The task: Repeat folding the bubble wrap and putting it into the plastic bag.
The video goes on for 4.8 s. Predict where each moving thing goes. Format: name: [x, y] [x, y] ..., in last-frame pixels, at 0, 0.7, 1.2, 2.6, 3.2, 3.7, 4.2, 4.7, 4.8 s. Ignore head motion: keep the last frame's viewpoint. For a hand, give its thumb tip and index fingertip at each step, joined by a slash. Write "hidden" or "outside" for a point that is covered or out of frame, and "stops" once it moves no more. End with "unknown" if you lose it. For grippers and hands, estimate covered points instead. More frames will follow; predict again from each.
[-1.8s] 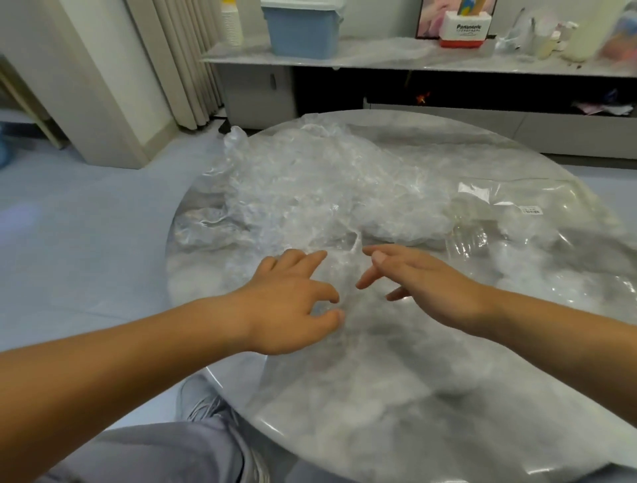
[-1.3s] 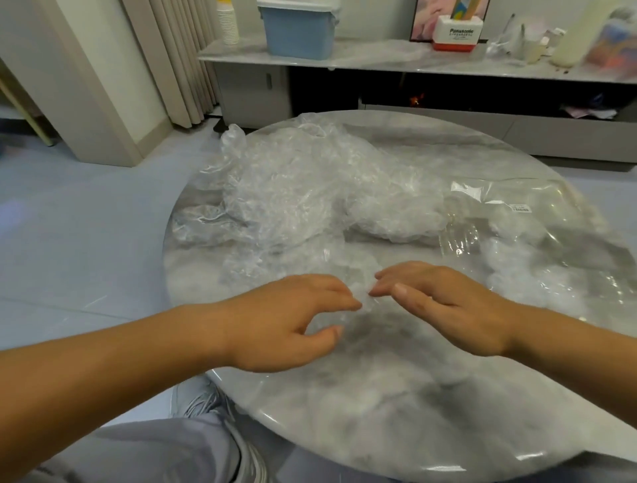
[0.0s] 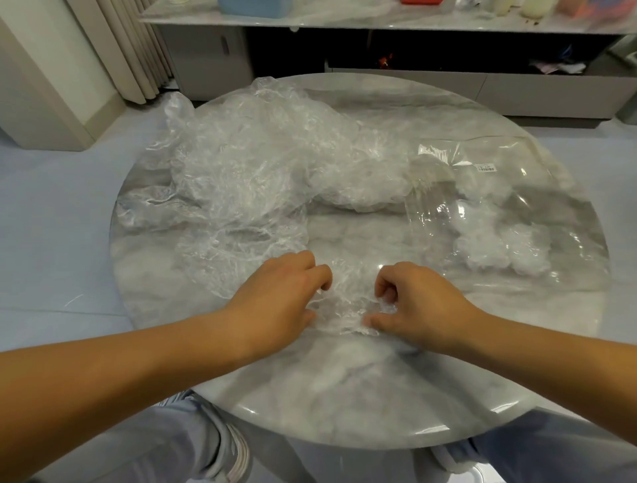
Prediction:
clear crinkled plastic wrap piece: [346, 297] [348, 314] [354, 320] [345, 314] [380, 329] [390, 342] [364, 327] [348, 325] [346, 329]
left hand: [316, 309]/[330, 282] [317, 288]/[335, 272] [323, 327]/[322, 335] [338, 290]/[352, 288] [351, 306]/[373, 317] [347, 317]/[369, 312] [346, 305]/[361, 318] [330, 303]/[351, 304] [323, 300]/[339, 298]
right hand: [361, 321]/[378, 298] [376, 267]/[370, 290] [368, 292]/[392, 314] [371, 387]/[357, 348] [386, 306]/[369, 294] [385, 295]/[378, 323] [396, 270]/[372, 307] [371, 296]/[346, 311] [370, 292]/[342, 308]

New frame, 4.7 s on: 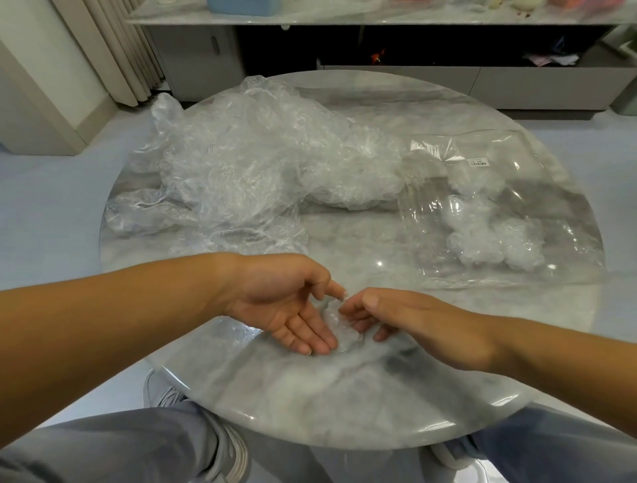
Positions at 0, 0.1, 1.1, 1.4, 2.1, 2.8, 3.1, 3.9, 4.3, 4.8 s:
clear plastic bag with label: [491, 207] [491, 207] [499, 199] [508, 204] [519, 209] [513, 213] [509, 214] [479, 216] stops
clear crinkled plastic wrap piece: [341, 325] [340, 329] [444, 249] [483, 257] [452, 291] [465, 258] [456, 260] stops
clear crinkled plastic wrap piece: hidden hidden hidden hidden hidden hidden hidden [264, 290] [288, 293] [299, 284]
left hand: [321, 304]/[344, 304] [314, 300]/[331, 298] [407, 240]/[433, 227] [469, 288]/[461, 288] [478, 315]/[474, 246] [476, 326]/[465, 261] [463, 330]/[470, 273] [298, 397]/[305, 362] [247, 369]/[260, 339] [261, 354]/[284, 313]
right hand: [361, 296]/[338, 311] [360, 292]/[333, 308] [498, 201]/[458, 232] [540, 221]/[504, 252] [502, 229]/[454, 282] [523, 240]/[481, 262] [548, 246]/[524, 258] [313, 326]/[318, 335] [350, 341]/[334, 335] [345, 341]/[327, 324]

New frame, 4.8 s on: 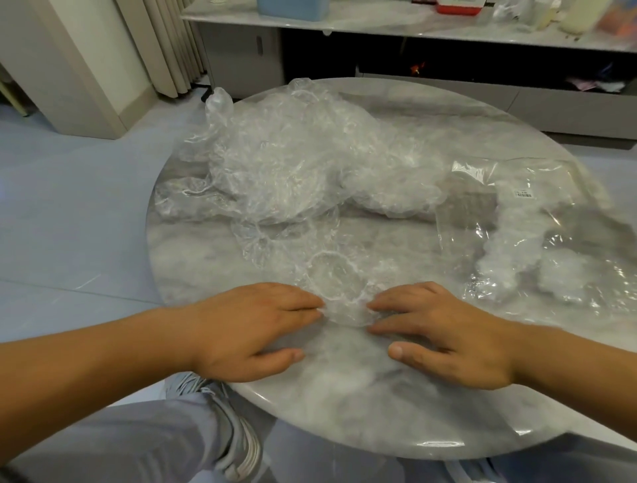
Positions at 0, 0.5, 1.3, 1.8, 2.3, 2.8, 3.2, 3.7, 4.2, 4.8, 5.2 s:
clear crinkled plastic wrap piece: [343, 284] [337, 292] [352, 306] [354, 306] [365, 304] [338, 307] [323, 316] [324, 320] [360, 315] [362, 316] [357, 321]
left hand: [303, 348]/[324, 310] [306, 303]/[313, 293] [336, 336]/[335, 331] [333, 316]/[352, 251] [336, 305]/[346, 307] [314, 289]/[329, 289] [310, 276]/[304, 306] [304, 270]/[300, 300] [342, 274]/[355, 292] [345, 261]/[360, 288] [347, 270]/[363, 284]
right hand: [390, 344]/[365, 326] [378, 297]/[380, 318] [373, 233]/[363, 246] [386, 247]/[376, 275] [396, 279]/[394, 303] [375, 341]/[378, 349] [368, 358]/[358, 338] [366, 365]/[340, 331] [384, 374]/[356, 345] [390, 271]/[376, 290] [374, 341]/[352, 324]

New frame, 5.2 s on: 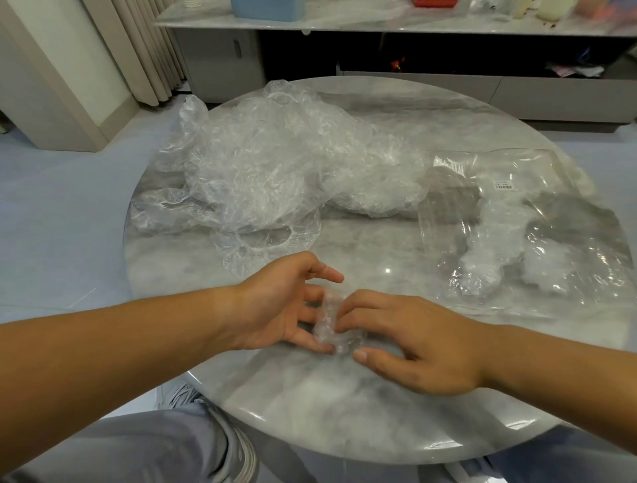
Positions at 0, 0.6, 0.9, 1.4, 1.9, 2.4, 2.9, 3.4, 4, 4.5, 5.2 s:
clear plastic bag with label: [517, 230] [517, 230] [517, 230] [517, 230] [527, 223] [538, 237] [546, 233] [536, 234] [534, 225] [509, 224] [509, 224]
clear crinkled plastic wrap piece: [338, 327] [320, 326] [320, 329] [396, 323] [524, 283] [510, 321] [518, 272] stops
clear crinkled plastic wrap piece: hidden hidden hidden hidden hidden hidden hidden hidden hidden [280, 239] [316, 329]
left hand: [326, 276]/[345, 288] [315, 276]/[318, 308] [324, 275]/[331, 319] [365, 260]/[382, 297] [501, 281]/[481, 305] [501, 323]/[478, 296] [501, 328]/[488, 273] [496, 340]/[487, 300] [423, 273]/[417, 250] [263, 252]/[256, 223] [314, 351]/[319, 333]
right hand: [353, 348]/[333, 331] [334, 371]/[315, 336] [346, 354]/[321, 324] [383, 299]/[399, 284] [551, 271]/[545, 264] [548, 294]/[529, 313] [585, 258]/[530, 276] [576, 280]/[560, 290] [530, 253]/[512, 279] [318, 237]/[308, 241] [362, 326]/[391, 342]

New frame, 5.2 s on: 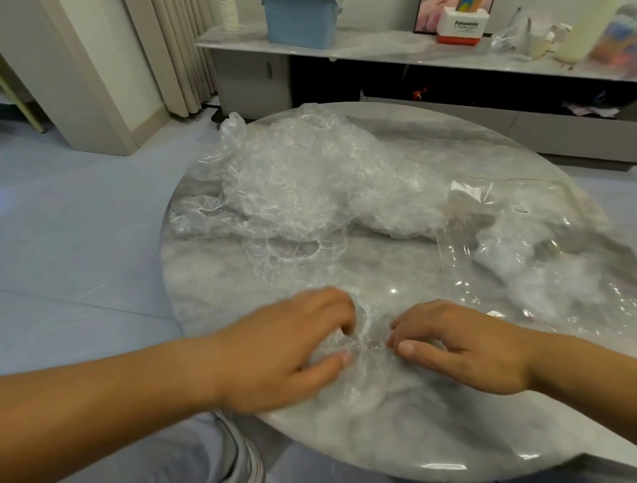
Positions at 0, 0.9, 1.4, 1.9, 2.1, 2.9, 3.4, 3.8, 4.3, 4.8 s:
clear crinkled plastic wrap piece: [350, 339] [374, 291] [377, 286] [368, 309] [367, 312] [361, 307] [378, 322] [363, 313] [361, 328] [358, 348]
left hand: [354, 358]/[355, 342] [367, 373]/[376, 297] [353, 337]/[352, 264] [337, 401]/[335, 374] [346, 377]/[357, 348] [342, 320]/[352, 310] [334, 329]/[342, 283] [328, 315]/[329, 255] [344, 305]/[369, 289] [327, 354]/[339, 353]
right hand: [394, 339]/[418, 358] [426, 349]/[387, 323] [436, 333]/[397, 320] [414, 374]/[385, 351] [410, 364]/[382, 344] [375, 330]/[393, 350] [372, 255]/[369, 267] [386, 285]/[379, 307] [369, 335]/[382, 355] [380, 329]/[369, 336]

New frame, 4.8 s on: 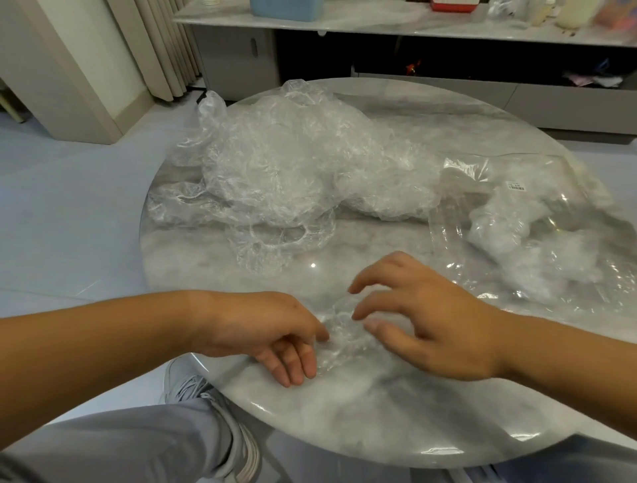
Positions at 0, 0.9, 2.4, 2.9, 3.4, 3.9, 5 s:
clear plastic bag with label: [530, 234] [530, 234] [530, 234] [530, 234] [530, 234] [561, 221] [556, 237]
clear crinkled plastic wrap piece: [343, 337] [311, 321] [343, 330] [341, 328] [331, 337] [473, 265] [504, 276]
left hand: [311, 345]/[327, 342] [288, 268]/[301, 292] [335, 289]/[354, 293] [341, 299]/[352, 286] [332, 300]/[338, 316] [449, 235]/[462, 241] [493, 337]/[483, 275]
right hand: [364, 317]/[355, 324] [354, 394]/[335, 343] [359, 339]/[340, 347] [344, 374]/[333, 334] [349, 285]/[337, 296] [503, 227]/[477, 255] [567, 247]/[503, 272]

